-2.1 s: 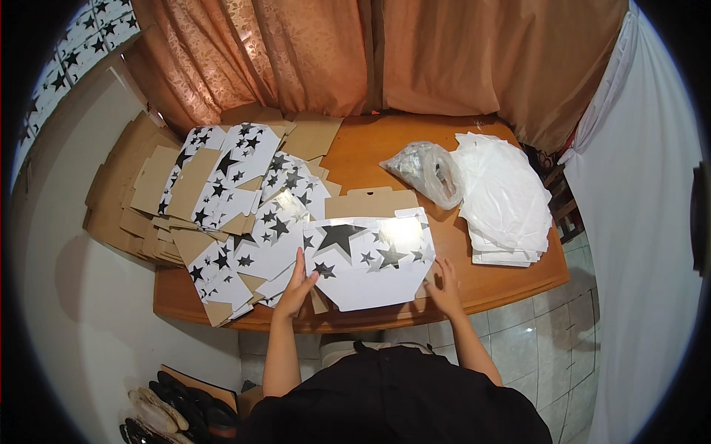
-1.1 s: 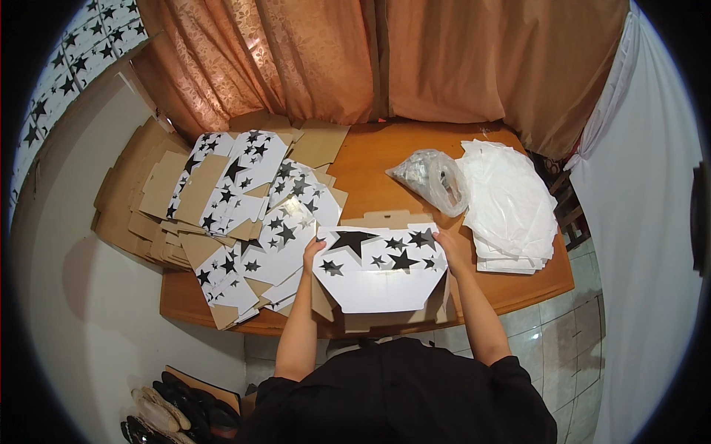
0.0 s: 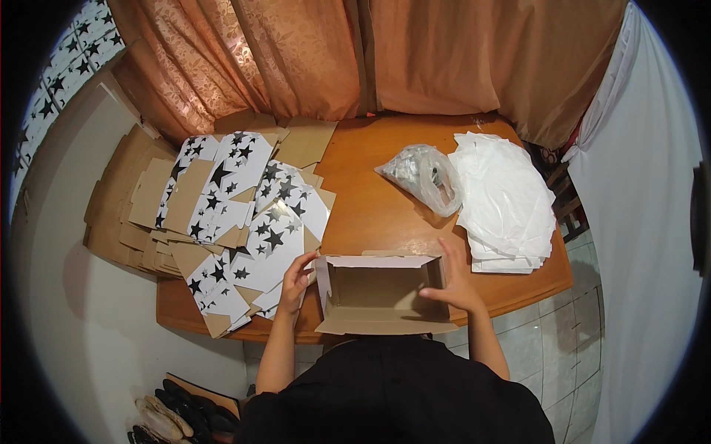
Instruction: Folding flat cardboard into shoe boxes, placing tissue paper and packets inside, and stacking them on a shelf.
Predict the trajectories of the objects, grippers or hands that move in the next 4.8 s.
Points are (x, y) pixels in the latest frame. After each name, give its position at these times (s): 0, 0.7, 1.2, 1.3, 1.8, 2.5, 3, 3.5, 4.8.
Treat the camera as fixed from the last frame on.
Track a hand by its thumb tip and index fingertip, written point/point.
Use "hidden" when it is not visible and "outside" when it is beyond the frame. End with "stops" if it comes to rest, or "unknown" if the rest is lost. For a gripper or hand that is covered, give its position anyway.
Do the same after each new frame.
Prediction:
star-patterned cardboard shoe box: (383, 292) (392, 270) (396, 274) (393, 273) (387, 273) (384, 274) (386, 277) (387, 274) (365, 249)
left hand: (310, 273)/(311, 249) (301, 283)/(302, 265) (358, 296)/(346, 263) (356, 292)/(336, 259) (357, 289)/(331, 263) (327, 287)/(313, 266) (357, 293)/(354, 278) (348, 270)/(330, 249) (261, 255)/(277, 236)
right hand: (433, 276)/(446, 239) (444, 253)/(448, 230) (465, 251)/(461, 227) (464, 250)/(461, 229) (422, 270)/(440, 233) (429, 268)/(435, 250) (431, 261)/(440, 243) (422, 269)/(437, 247) (460, 249)/(459, 237)

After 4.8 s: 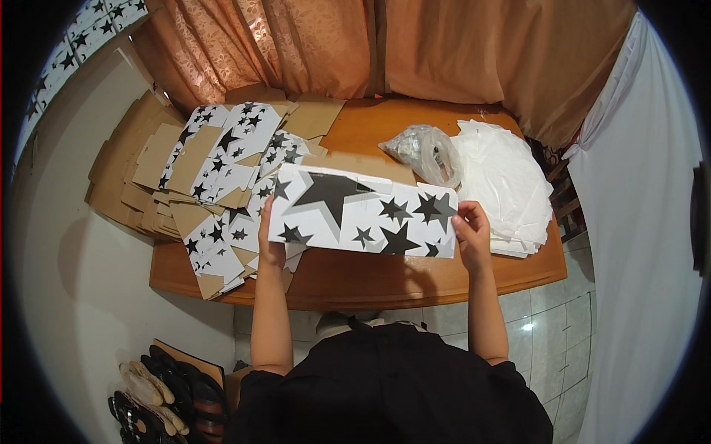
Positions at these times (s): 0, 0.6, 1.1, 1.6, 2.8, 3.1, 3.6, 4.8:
star-patterned cardboard shoe box: (364, 211) (381, 244) (380, 242) (379, 241) (378, 220) stops
white tissue paper sheet: (503, 183) (503, 183) (503, 183) (503, 183) (502, 190) (515, 190) (529, 230) (383, 230)
left hand: (263, 209)/(280, 194) (330, 272)/(315, 250) (353, 272)/(361, 246) (378, 284)/(371, 255) (383, 248)/(383, 238) (435, 235)/(437, 201) (493, 236)/(489, 236) (392, 245)/(399, 221)
right hand: (457, 217)/(457, 207) (442, 263)/(446, 250) (425, 264)/(420, 235) (378, 282)/(382, 256) (473, 233)/(477, 227) (508, 231)/(508, 226) (578, 286)/(615, 277) (429, 277)/(432, 291)

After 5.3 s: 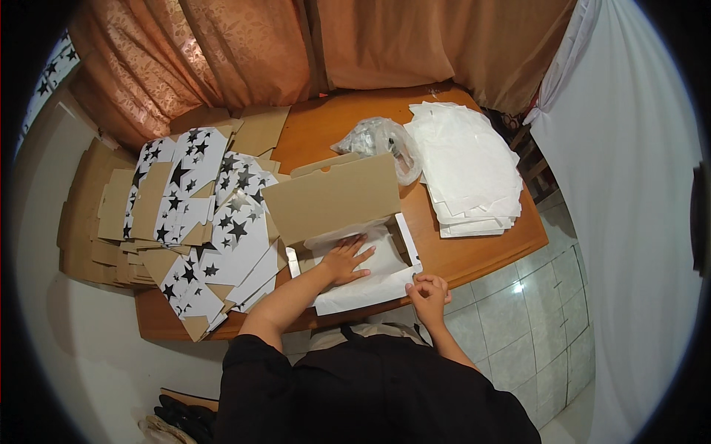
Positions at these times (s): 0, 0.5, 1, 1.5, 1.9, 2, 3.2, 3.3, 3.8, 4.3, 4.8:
small packet: hidden hidden hidden hidden hidden hidden hidden hidden (396, 157) (409, 158) (368, 238)
left hand: (370, 273)/(375, 248) (371, 274)/(383, 261) (366, 271)/(382, 265) (370, 272)/(382, 254) (374, 274)/(386, 259) (374, 276)/(385, 262) (333, 256)/(329, 230) (331, 255)/(329, 234) (333, 258)/(334, 255) (342, 266)/(342, 258) (342, 266)/(344, 266)
right hand: (405, 288)/(412, 293) (387, 226)/(393, 192) (375, 202)/(374, 174) (391, 293)/(386, 290) (381, 292)/(382, 293) (379, 294)/(380, 293) (392, 160)/(393, 155) (387, 163)/(389, 157) (395, 162)/(400, 158) (404, 169)/(406, 157) (375, 251)/(367, 239)

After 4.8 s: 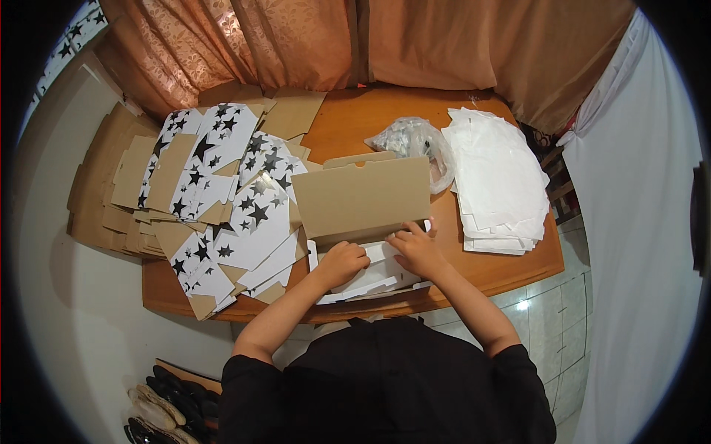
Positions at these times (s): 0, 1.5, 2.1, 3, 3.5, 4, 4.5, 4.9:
star-patterned cardboard shoe box: (367, 231) (371, 244) (372, 262) (373, 259) stops
small packet: (393, 241) (371, 269) hidden hidden hidden hidden hidden hidden
left hand: (362, 264)/(364, 264) (358, 304)/(355, 297) (369, 306)/(370, 298) (362, 307)/(363, 300) (354, 297)/(351, 286) stops
right hand: (397, 254)/(392, 241) (442, 197)/(447, 182) (405, 292)/(448, 248) (411, 287)/(417, 267) (418, 281)/(420, 268) (396, 297)/(391, 289) (394, 297)/(386, 290) (393, 293)/(384, 286)

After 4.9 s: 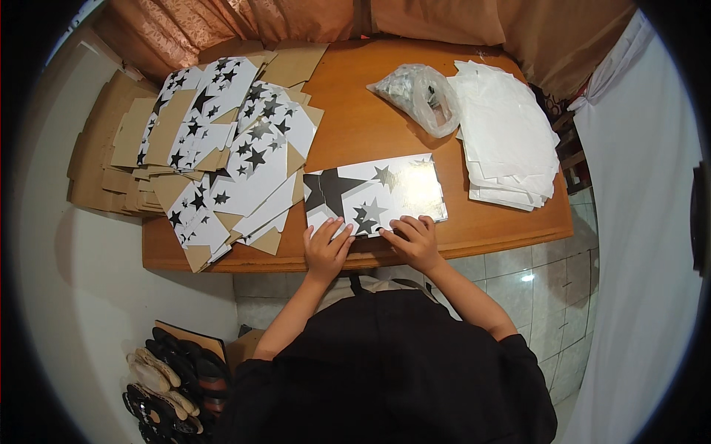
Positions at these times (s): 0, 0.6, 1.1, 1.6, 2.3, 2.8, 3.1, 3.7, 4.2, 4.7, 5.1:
star-patterned cardboard shoe box: (374, 199) (373, 200) (361, 189) (197, 300) hidden hidden hidden hidden hidden hidden hidden
left hand: (351, 239)/(349, 227) (339, 245)/(321, 231) (293, 219)/(280, 205) (167, 354)/(152, 338) unknown
right hand: (394, 239)/(384, 231) (418, 226)/(432, 198) (419, 239)/(440, 188) (299, 298)/(254, 328) unknown

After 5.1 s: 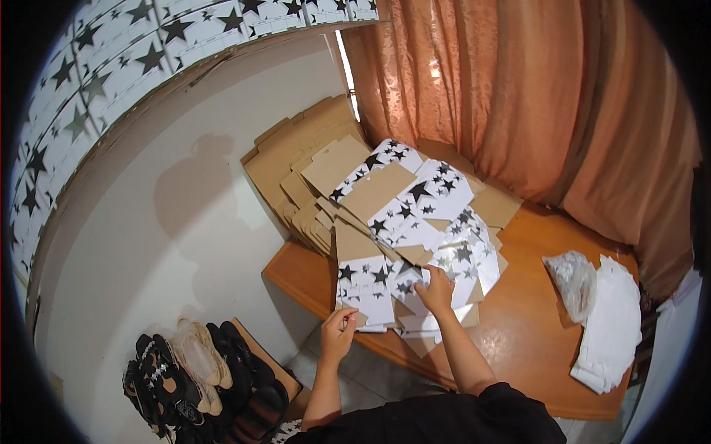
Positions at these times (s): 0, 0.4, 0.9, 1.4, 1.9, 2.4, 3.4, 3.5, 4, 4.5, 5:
star-patterned cardboard shoe box: (409, 202) (411, 200) (413, 212) (475, 228) (531, 289) (526, 293) (526, 319) (530, 317) (525, 336) (512, 344) (523, 340)
left hand: (353, 317)/(355, 311) (363, 304)/(365, 300) (408, 277)/(406, 253) (376, 223)/(374, 214) (448, 271)/(446, 263) (445, 268)/(455, 262) (492, 264)/(498, 265) (497, 257)/(504, 258) (489, 281)/(495, 291) (485, 290)/(478, 296) (484, 287)/(487, 276)
right hand: (414, 287)/(425, 269) (409, 268)/(420, 250) (436, 276)/(435, 262) (558, 298)/(570, 289) (609, 320)/(607, 306) (570, 327)/(569, 315) (567, 350)/(566, 340) (570, 347)/(569, 338) (564, 348)/(565, 339) (552, 356)/(557, 347) (567, 362)/(573, 346)

